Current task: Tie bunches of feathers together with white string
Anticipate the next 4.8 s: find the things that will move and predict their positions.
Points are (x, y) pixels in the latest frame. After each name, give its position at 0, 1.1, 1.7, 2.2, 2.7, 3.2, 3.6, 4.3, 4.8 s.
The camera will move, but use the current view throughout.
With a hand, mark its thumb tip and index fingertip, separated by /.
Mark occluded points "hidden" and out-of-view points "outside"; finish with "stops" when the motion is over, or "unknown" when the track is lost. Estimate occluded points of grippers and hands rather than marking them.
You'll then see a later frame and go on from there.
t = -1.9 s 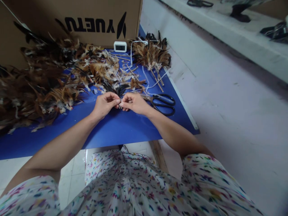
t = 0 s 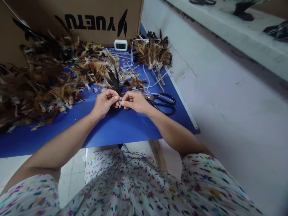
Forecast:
bunch of black feathers: (117, 86) (121, 89) stops
left hand: (122, 97)/(117, 97) (124, 101)/(119, 100) (124, 102)/(118, 100) (124, 102)/(119, 101) stops

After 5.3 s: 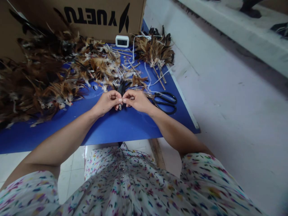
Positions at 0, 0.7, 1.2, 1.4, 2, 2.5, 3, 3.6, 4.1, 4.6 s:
right hand: (122, 100)/(123, 101) (122, 98)/(124, 98) (123, 95)/(126, 95) (123, 96)/(126, 96) (122, 100)/(123, 100) (125, 95)/(124, 94) (125, 99)/(122, 99) (124, 99)/(125, 101) stops

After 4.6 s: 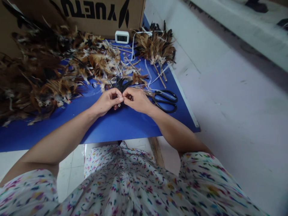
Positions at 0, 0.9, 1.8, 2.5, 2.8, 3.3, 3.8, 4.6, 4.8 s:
bunch of black feathers: (122, 85) (117, 86) stops
right hand: (123, 99)/(124, 100) (124, 98)/(125, 100) (125, 99)/(125, 100) (125, 99)/(125, 101) (124, 100)/(125, 101) (125, 99)/(125, 101) (125, 99)/(124, 102) (126, 93)/(125, 94) (125, 96)/(125, 94)

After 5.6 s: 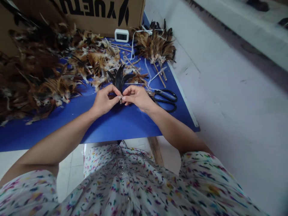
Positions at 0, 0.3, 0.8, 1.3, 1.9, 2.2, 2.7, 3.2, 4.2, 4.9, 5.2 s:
left hand: (123, 97)/(118, 96) (121, 96)/(118, 96) (120, 95)/(118, 95) (120, 95)/(117, 95) (121, 94)/(115, 93) (121, 94)/(114, 91) stops

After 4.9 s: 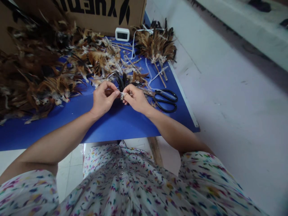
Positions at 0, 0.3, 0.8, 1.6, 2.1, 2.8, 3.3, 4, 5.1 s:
bunch of black feathers: (122, 82) (122, 82) (122, 82) (122, 82) (122, 79) (123, 71) (123, 72) (123, 72) (116, 66)
left hand: (122, 92)/(114, 89) (121, 91)/(114, 89) (119, 89)/(111, 87) (118, 88)/(111, 87) (119, 90)/(111, 89) (120, 91)/(112, 91) (120, 93)/(113, 94) (120, 92)/(113, 90) (120, 92)/(117, 97)
right hand: (121, 94)/(124, 95) (122, 94)/(124, 95) (123, 94)/(124, 95) (124, 95)/(125, 96) (125, 97)/(126, 98) (128, 101)/(128, 102) (127, 106)/(127, 105) (125, 104)/(124, 103) (122, 97)/(120, 98)

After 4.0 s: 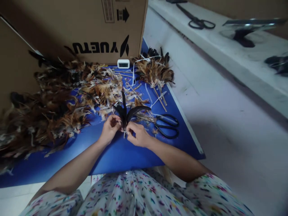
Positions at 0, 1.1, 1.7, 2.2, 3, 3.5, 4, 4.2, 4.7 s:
bunch of black feathers: (126, 113) (120, 111) (113, 105) (62, 112) (2, 122) stops
left hand: (124, 124)/(118, 120) (125, 124)/(122, 126) (116, 119)/(114, 123) (67, 128)/(66, 132) (22, 129)/(11, 132) (117, 121)/(117, 121) (124, 127)/(126, 126) stops
right hand: (129, 133)/(129, 134) (126, 129)/(125, 129) (128, 126)/(127, 128) (128, 127)/(126, 128) (128, 128)/(126, 129) (127, 127)/(125, 129) (126, 127)/(125, 128) (127, 126)/(125, 127) (138, 100)/(137, 101)

